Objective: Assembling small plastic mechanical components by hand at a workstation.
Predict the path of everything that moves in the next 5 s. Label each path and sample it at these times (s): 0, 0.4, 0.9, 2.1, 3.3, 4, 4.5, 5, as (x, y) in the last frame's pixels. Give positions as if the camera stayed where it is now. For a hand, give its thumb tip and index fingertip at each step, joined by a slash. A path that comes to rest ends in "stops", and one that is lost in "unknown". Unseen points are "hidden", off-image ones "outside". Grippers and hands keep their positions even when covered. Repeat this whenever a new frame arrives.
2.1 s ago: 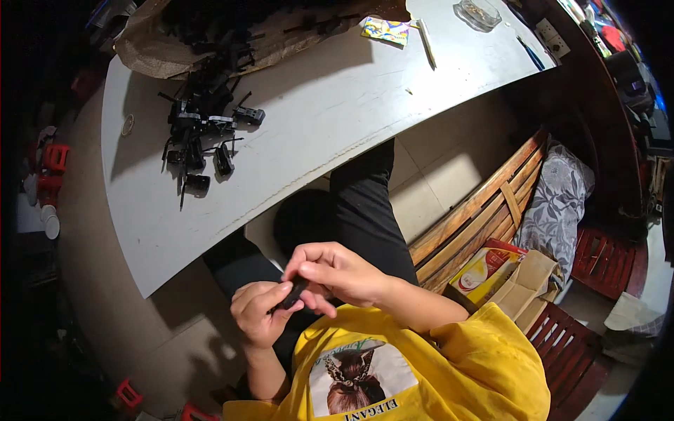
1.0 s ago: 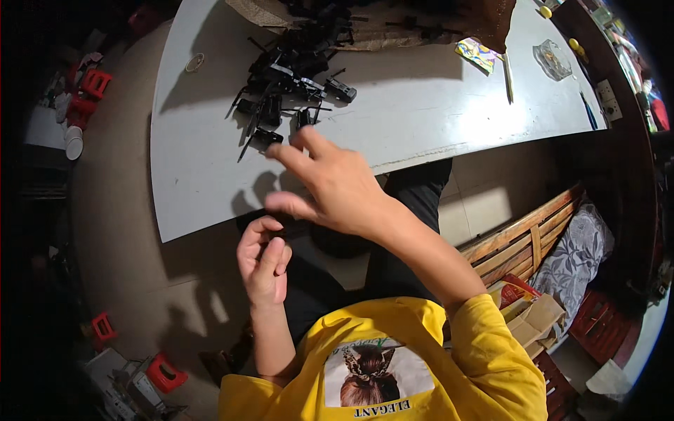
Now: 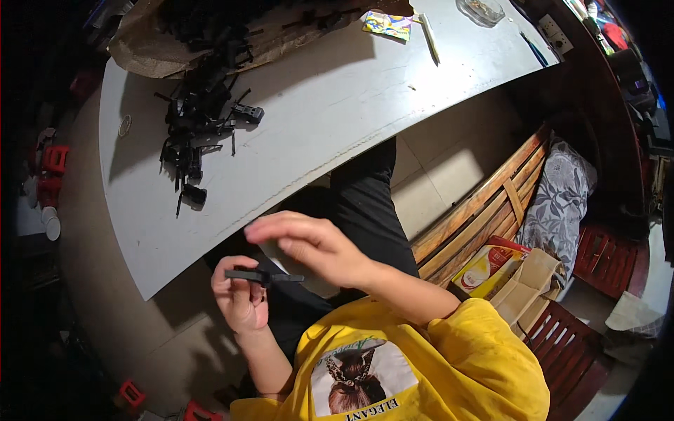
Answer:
black plastic part with thin stems: (256, 277) (269, 278) (270, 276) (304, 326) hidden hidden hidden hidden
black plastic part with thin stems: (193, 195) (193, 195) (193, 195) (193, 195) (228, 257) (272, 269) (282, 278) (301, 308)
left hand: (233, 278)/(246, 258) (285, 282)/(275, 264) (270, 278)/(265, 263) (313, 339)/(306, 315) (215, 256)/(233, 237) (279, 275)/(277, 262) (289, 281)/(278, 265) (323, 309)/(293, 294)
right hand: (280, 243)/(255, 234) (274, 271)/(261, 256) (288, 283)/(278, 265) (313, 331)/(309, 329) (245, 260)/(228, 241) (281, 265)/(270, 248) (293, 280)/(290, 273) (300, 287)/(304, 299)

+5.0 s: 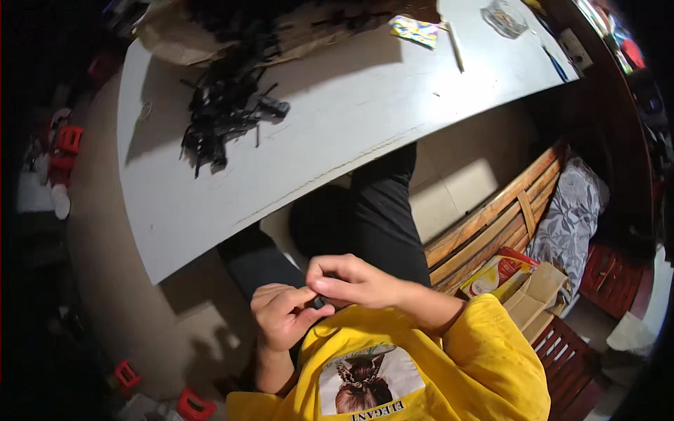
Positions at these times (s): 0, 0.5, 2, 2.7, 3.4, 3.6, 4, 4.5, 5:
black plastic part with thin stems: (317, 302) (276, 298) hidden hidden hidden hidden hidden hidden hidden
black plastic part with thin stems: (274, 107) (274, 107) (296, 274) (297, 276) (315, 320) (312, 318) hidden hidden hidden
black plastic part with thin stems: (242, 122) (242, 122) (242, 122) (242, 122) (242, 122) (242, 122) (248, 120) (292, 119) (283, 255)
left hand: (336, 306)/(307, 289) (312, 307)/(301, 288) (305, 274)/(299, 258) (286, 278)/(289, 272) (332, 337)/(320, 309) (328, 329)/(319, 306) (322, 277)/(317, 261) (297, 250)/(294, 236) (289, 258)/(283, 240)
right hand: (316, 282)/(318, 295) (303, 284)/(308, 271) (301, 268)/(315, 268) (302, 289)/(303, 274) (327, 320)/(329, 330) (326, 322)/(327, 319) (266, 134)/(265, 108) (304, 138)/(308, 123) (292, 229)/(273, 209)

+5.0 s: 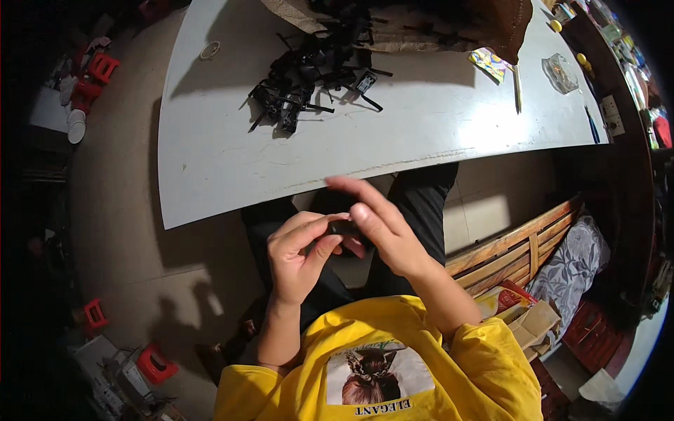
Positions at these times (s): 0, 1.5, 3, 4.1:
black plastic part with thin stems: (341, 228) (351, 308) hidden hidden
black plastic part with thin stems: (364, 83) (364, 83) (347, 206) (347, 246)
left hand: (340, 234)/(339, 214) (352, 324)/(356, 300) (346, 236)/(340, 233) (354, 253)/(341, 248)
right hand: (359, 205)/(336, 182) (363, 313)/(359, 315) (357, 231)/(351, 207) (357, 259)/(357, 246)

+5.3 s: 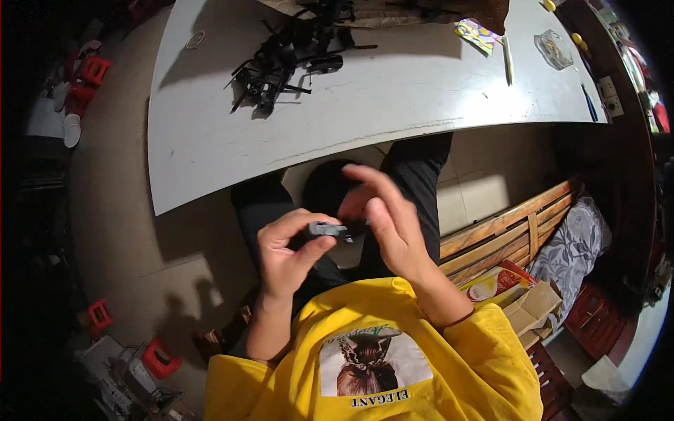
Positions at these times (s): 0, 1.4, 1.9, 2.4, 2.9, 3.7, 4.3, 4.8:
black plastic part with thin stems: (329, 229) (298, 234) hidden hidden hidden hidden hidden hidden
black plastic part with thin stems: (266, 101) (290, 136) (312, 206) (320, 208) (329, 197) (312, 222) hidden hidden
black plastic part with thin stems: hidden (263, 102) (263, 102) (263, 102) (263, 102) (263, 102) (266, 96) (284, 163)
left hand: (335, 237)/(328, 222) (279, 190)/(296, 174) (327, 217)/(324, 199) (312, 210)/(310, 205) (320, 221)/(294, 193) (333, 222)/(322, 213) (311, 215)/(305, 196) (286, 196)/(268, 161)
right hand: (365, 206)/(349, 185) (332, 148)/(325, 166) (319, 194)/(324, 219) (313, 214)/(325, 200) (352, 183)/(337, 191) (335, 222)/(327, 204) (296, 115)/(272, 94) (301, 165)/(291, 148)

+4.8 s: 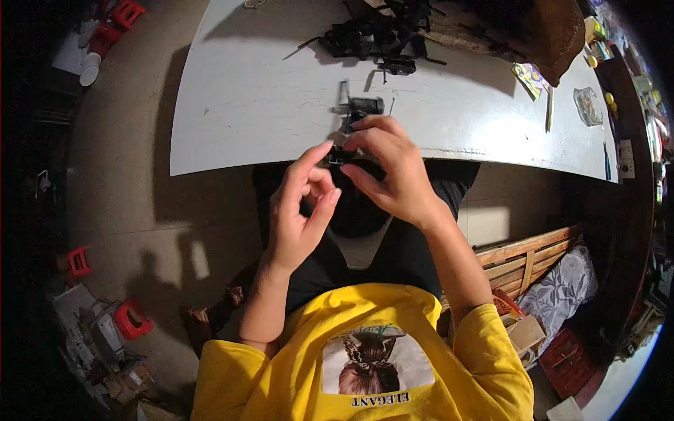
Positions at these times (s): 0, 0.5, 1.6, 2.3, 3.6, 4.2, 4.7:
black plastic part with thin stems: (341, 154) (352, 191) (354, 210) (373, 227) (330, 227) hidden hidden
black plastic part with thin stems: (356, 122) (382, 96) (382, 96) (382, 96) (386, 109) (384, 207) (374, 206)
black plastic part with thin stems: (364, 105) (382, 83) stops
left hand: (333, 187)/(325, 147) (357, 197)/(357, 171) (345, 214)/(349, 203) (365, 255)/(347, 230) (323, 190)/(326, 207) (373, 212)/(372, 194) (363, 211)/(368, 207)
right hand: (355, 160)/(352, 141) (368, 185)/(365, 170) (359, 212)/(369, 197) (375, 230)/(367, 216) (400, 136)/(394, 118) (425, 194)/(386, 160) (380, 201)/(379, 185)

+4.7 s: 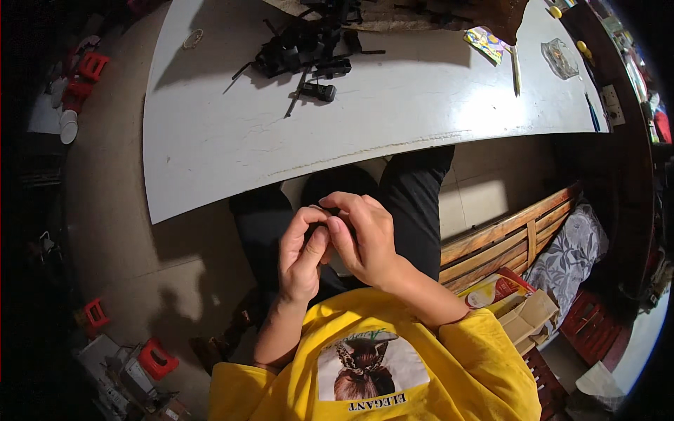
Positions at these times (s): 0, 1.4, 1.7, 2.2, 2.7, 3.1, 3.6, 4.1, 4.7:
black plastic part with thin stems: (327, 220) (331, 227) (330, 235) (315, 237) hidden hidden hidden hidden hidden
black plastic part with thin stems: (317, 92) (317, 92) (317, 92) (317, 92) (309, 109) (314, 190) (322, 239) (319, 237) (333, 231)
left hand: (319, 226)/(327, 220) (328, 243)/(306, 231) (340, 244)/(316, 234) (337, 235)/(322, 232) (332, 229)/(327, 207) (310, 208)/(298, 186) (335, 246)/(330, 225) (318, 234)/(320, 232) (321, 263)/(296, 230)
right hand: (334, 214)/(330, 197) (350, 214)/(339, 210) (344, 234)/(334, 222) (345, 235)/(337, 223) (322, 118)/(326, 105) (313, 204)/(303, 171) (327, 231)/(339, 237) (330, 222)/(339, 216) (344, 229)/(336, 226)

